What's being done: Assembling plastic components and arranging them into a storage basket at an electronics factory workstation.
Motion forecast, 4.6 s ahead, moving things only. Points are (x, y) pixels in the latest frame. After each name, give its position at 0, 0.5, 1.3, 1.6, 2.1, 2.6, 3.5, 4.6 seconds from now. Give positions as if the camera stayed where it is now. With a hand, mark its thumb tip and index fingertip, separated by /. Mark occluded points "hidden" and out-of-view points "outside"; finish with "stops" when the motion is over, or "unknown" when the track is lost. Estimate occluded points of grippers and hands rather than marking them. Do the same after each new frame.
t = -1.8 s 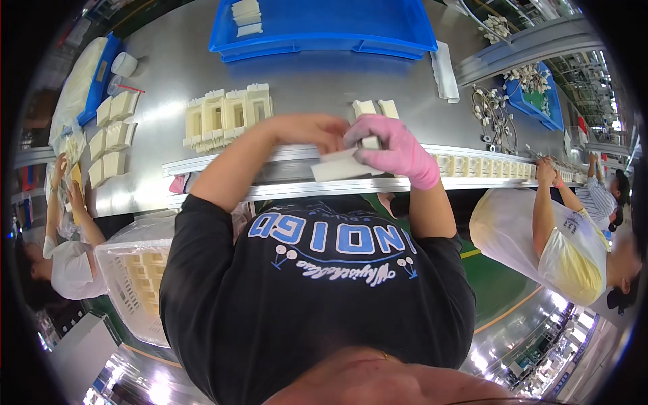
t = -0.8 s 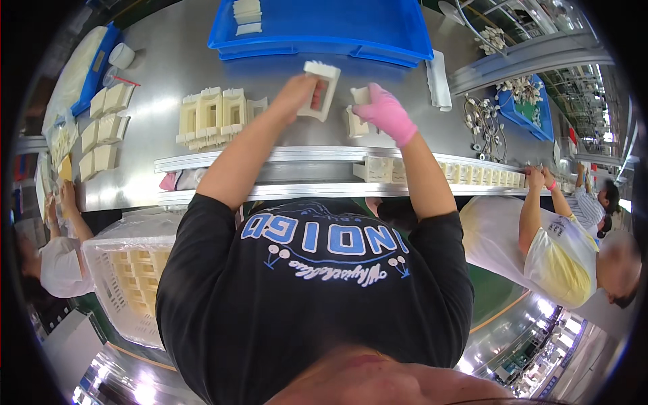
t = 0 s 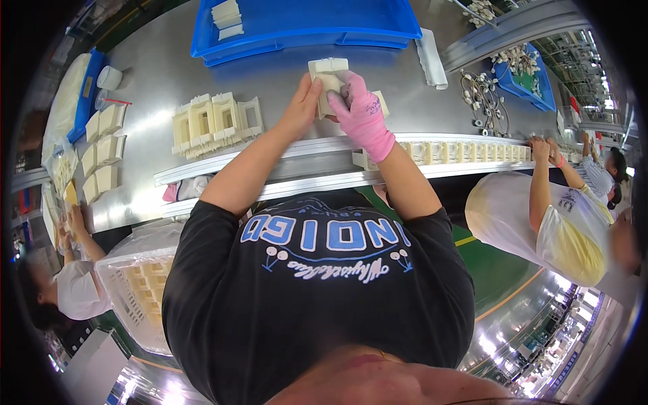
cream plastic housing: (329, 85) (332, 90) (326, 150) (341, 154) (361, 160) stops
cream plastic housing: (250, 116) (250, 116) hidden hidden (265, 125) (279, 108) (309, 93) (331, 90)
small cream plastic insert: hidden hidden hidden hidden hidden (348, 101) (350, 106) (331, 101)
left hand: (318, 79)/(329, 75) (326, 88)/(331, 82) (308, 115)/(315, 110) (269, 117)/(270, 114) (273, 119)/(276, 115) (280, 99)/(285, 88) (306, 85)/(306, 80) (325, 84)/(331, 79)
right hand: (331, 95)/(340, 73) (333, 104)/(339, 79) (317, 148)/(313, 134) (320, 142)/(326, 129) (338, 121)/(338, 102) (342, 113)/(348, 97) (348, 107)/(344, 97) (336, 103)/(339, 81)

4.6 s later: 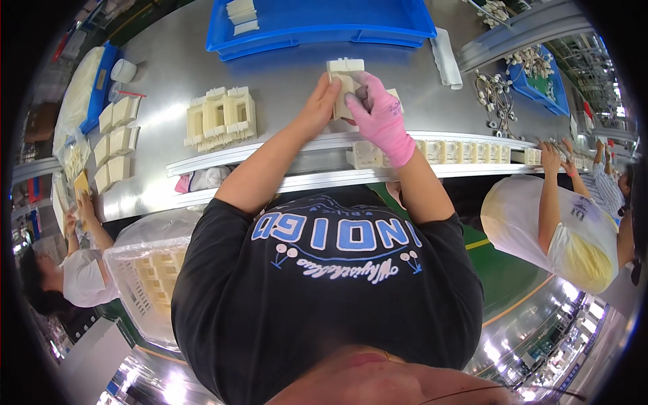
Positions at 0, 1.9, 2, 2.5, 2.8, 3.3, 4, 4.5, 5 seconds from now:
cream plastic housing: (345, 85) (350, 156) stops
cream plastic housing: (239, 109) (302, 75) (304, 73) (328, 80) (326, 76) (337, 94) (355, 129) (367, 155) (367, 155)
cream plastic housing: hidden hidden hidden (210, 113) (210, 113) (210, 113) (227, 108) (277, 75) (308, 90)
small cream plastic insert: hidden (356, 101) (356, 100) (334, 91) (328, 86) hidden hidden hidden hidden
left hand: (339, 79)/(346, 75) (290, 75)/(294, 73) (297, 68)/(301, 68) (323, 79)/(327, 78) (313, 75)/(322, 65) (333, 88)/(337, 82) (227, 105)/(229, 89) (264, 66)/(273, 45) (311, 76)/(318, 80)
right hand: (350, 99)/(353, 77) (356, 108)/(362, 96) (356, 107)/(362, 96) (337, 90)/(342, 94) (333, 90)/(344, 67) (344, 95)/(338, 79) (309, 146)/(317, 129) (373, 89)/(382, 81) (353, 110)/(363, 97)

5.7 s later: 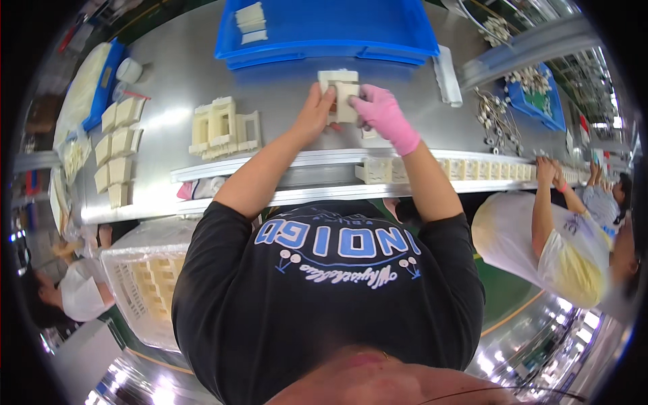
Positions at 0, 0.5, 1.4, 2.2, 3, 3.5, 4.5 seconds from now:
cream plastic housing: (338, 94) (344, 93) (364, 167) (398, 171) (398, 171) (398, 171) hidden
cream plastic housing: (248, 132) (248, 132) (248, 132) (294, 124) (334, 93) (344, 104) (383, 170)
small cream plastic insert: hidden hidden hidden (358, 116) (337, 102) hidden hidden
left hand: (336, 90)/(337, 91) (331, 86)/(341, 81) (280, 112)/(275, 110) (285, 116)/(285, 111) (324, 90)/(333, 87) (340, 100)/(344, 98) (228, 129)/(240, 127)
right hand: (348, 104)/(352, 110) (343, 106)/(352, 84) (340, 166)/(345, 146) (359, 122)/(362, 113) (342, 104)/(351, 85) (348, 112)/(343, 90) (380, 123)/(381, 110)

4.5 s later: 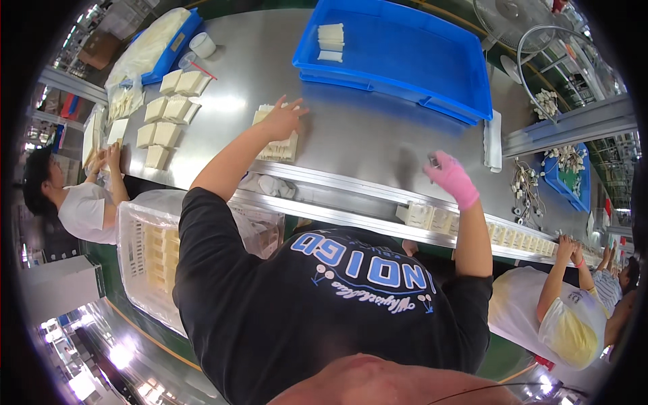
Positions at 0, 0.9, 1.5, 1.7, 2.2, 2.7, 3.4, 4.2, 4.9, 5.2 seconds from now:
cream plastic housing: (285, 130) (404, 134) (404, 140) (408, 148) (375, 199) (398, 209) (398, 209) (398, 209) hidden hidden
cream plastic housing: hidden (295, 127) (295, 127) (295, 127) (289, 125) (285, 124) (394, 129) (413, 146) (378, 204) (375, 210)
small cream plastic insert: (433, 162) (407, 148) (403, 146) hidden hidden hidden hidden hidden hidden hidden
small cream plastic insert: hidden hidden (441, 172) (441, 172) (441, 172) (437, 182) (413, 153) (403, 147) hidden hidden
left hand: (284, 133)/(296, 135) (398, 132)/(397, 131) (397, 132)/(403, 126) (400, 142)/(405, 139) (348, 142)/(355, 129) (279, 110)/(282, 100) (377, 120)/(377, 122) (399, 136)/(403, 130) (376, 171)/(376, 170) (147, 148)/(220, 124)
right hand: (424, 170)/(428, 158) (412, 148)/(412, 154) (402, 155)/(410, 133) (416, 153)/(419, 131) (372, 188)/(376, 180) (423, 152)/(432, 150) (412, 147)/(409, 155) (404, 154)/(409, 133) (379, 200)/(376, 180) (353, 201)/(361, 183)

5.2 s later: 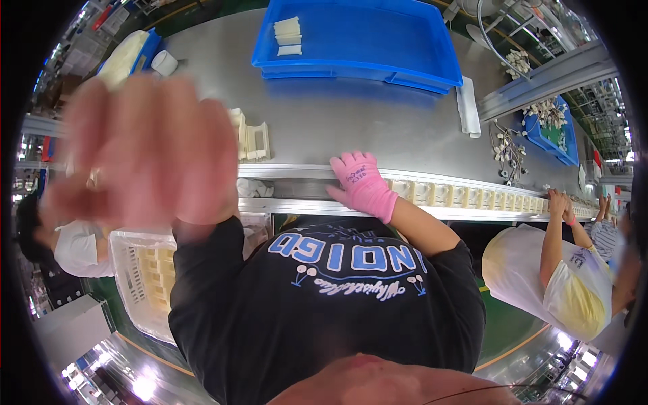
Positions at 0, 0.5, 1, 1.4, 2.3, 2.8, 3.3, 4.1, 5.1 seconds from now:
stack of cream plastic inserts: (288, 34) (288, 34) (288, 34) (288, 34) (288, 34) (288, 34) (288, 34) (299, 37) (304, 36)
left hand: (101, 151)/(152, 115) (294, 295)/(354, 288) (492, 277)/(486, 287) (548, 318)/(530, 319) (324, 145)/(326, 146) (316, 151)/(313, 150) (327, 143)/(327, 136) (296, 62)/(304, 26) (308, 51)/(303, 28)
right hand: (332, 186)/(338, 167) (335, 186)/(345, 172) (348, 173)/(357, 160) (360, 180)/(369, 165) (322, 204)/(322, 185) (422, 192)/(426, 192) (417, 151)/(425, 131) (373, 88)/(376, 71) (376, 91)/(377, 75)

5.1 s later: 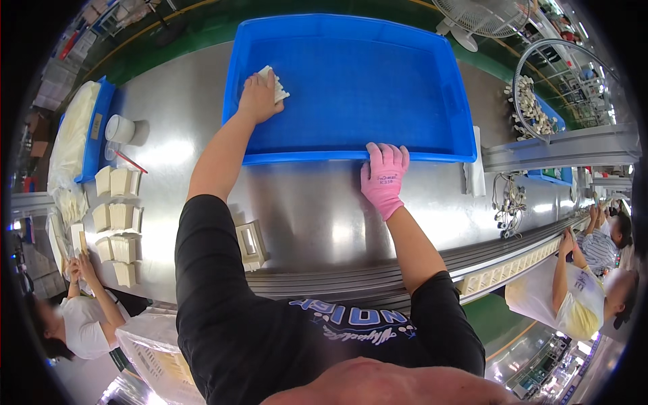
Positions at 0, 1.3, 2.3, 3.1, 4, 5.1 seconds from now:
cream plastic housing: (219, 251) (219, 251) (219, 251) (259, 230) (404, 278) (464, 320)
stack of cream plastic inserts: (271, 86) (381, 213) (411, 206) (410, 208) (425, 232) (425, 232)
left hand: (279, 101)/(269, 70) (377, 235)/(369, 214) (259, 202)/(271, 187) (264, 206)/(268, 206) (378, 220)/(382, 209) (325, 209)/(338, 200)
right hand: (369, 164)/(371, 145) (378, 206)/(386, 185) (410, 204)/(418, 190) (411, 204)/(422, 193) (390, 242)/(401, 225) (424, 283)/(435, 261)

